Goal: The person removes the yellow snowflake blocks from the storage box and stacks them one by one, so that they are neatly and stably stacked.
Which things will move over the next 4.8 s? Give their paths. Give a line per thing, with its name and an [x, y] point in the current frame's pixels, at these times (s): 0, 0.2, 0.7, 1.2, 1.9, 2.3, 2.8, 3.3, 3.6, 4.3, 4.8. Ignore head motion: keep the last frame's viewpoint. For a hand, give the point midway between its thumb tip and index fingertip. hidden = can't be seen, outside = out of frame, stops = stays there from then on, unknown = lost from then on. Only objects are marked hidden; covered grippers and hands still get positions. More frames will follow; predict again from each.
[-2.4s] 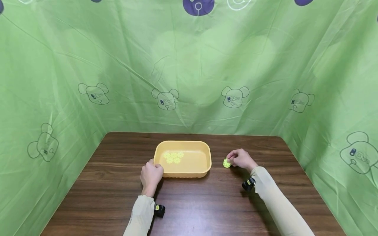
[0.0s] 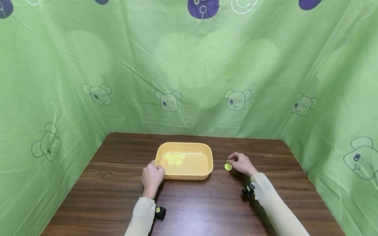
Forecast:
yellow snowflake block: [178, 162] [178, 162] [178, 162] [178, 162] [182, 161] [187, 162] [188, 162] [186, 159] [192, 151] [223, 142] [227, 150]
right hand: [228, 162] [226, 156] [194, 149] [182, 164] [185, 164] [187, 164] [187, 164] [186, 160] [191, 151] [224, 141] [228, 148]

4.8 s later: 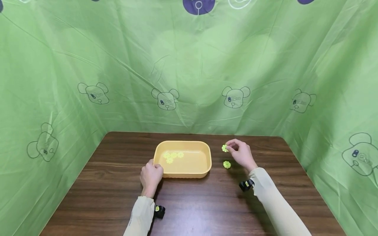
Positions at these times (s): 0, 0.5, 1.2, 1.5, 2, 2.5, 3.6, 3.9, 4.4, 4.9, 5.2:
yellow snowflake block: [225, 148] [227, 157] [226, 162] [227, 163] [227, 163] [226, 164] [227, 163] [227, 163] [227, 162] hidden hidden
right hand: [226, 147] [228, 156] [227, 160] [227, 161] [228, 162] [227, 163] [225, 165] [225, 165] [225, 165] [222, 157] [207, 146]

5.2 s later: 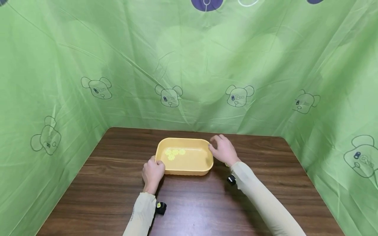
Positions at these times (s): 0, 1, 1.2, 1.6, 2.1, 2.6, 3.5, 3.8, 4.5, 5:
yellow snowflake block: [182, 151] [189, 157] [189, 157] [189, 157] [189, 158] [188, 157] [211, 144] [224, 144] [230, 158] [229, 161]
right hand: [209, 144] [189, 161] [188, 158] [189, 160] [188, 159] [187, 157] [210, 144] [224, 144] [232, 157] [230, 159]

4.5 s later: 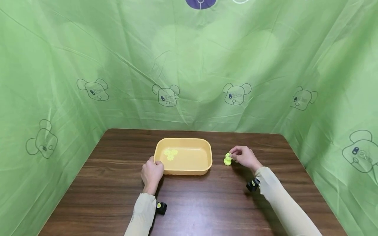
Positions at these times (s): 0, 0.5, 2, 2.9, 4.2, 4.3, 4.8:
right hand: [230, 156] [229, 158] [229, 160] [228, 160] [222, 152] [216, 149] [176, 150]

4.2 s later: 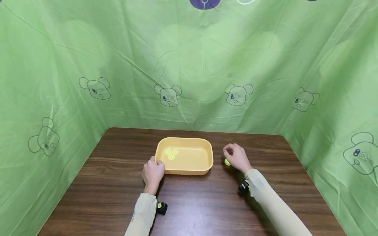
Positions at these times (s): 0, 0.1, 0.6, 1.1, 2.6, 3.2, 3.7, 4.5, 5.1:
yellow snowflake block: [175, 151] [175, 151] [175, 151] [180, 153] [186, 159] [202, 147] [222, 147] [229, 157] [229, 160]
right hand: [223, 152] [218, 149] [177, 149] [179, 156] [184, 161] [202, 146] [223, 147] [231, 155] [230, 159]

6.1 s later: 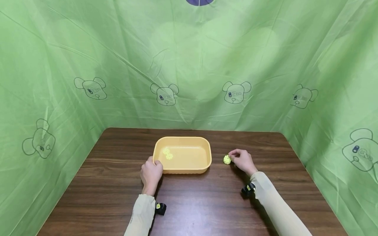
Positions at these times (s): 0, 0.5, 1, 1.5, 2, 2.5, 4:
right hand: [229, 157] [228, 158] [228, 158] [228, 158] [228, 158] [228, 158] [166, 160]

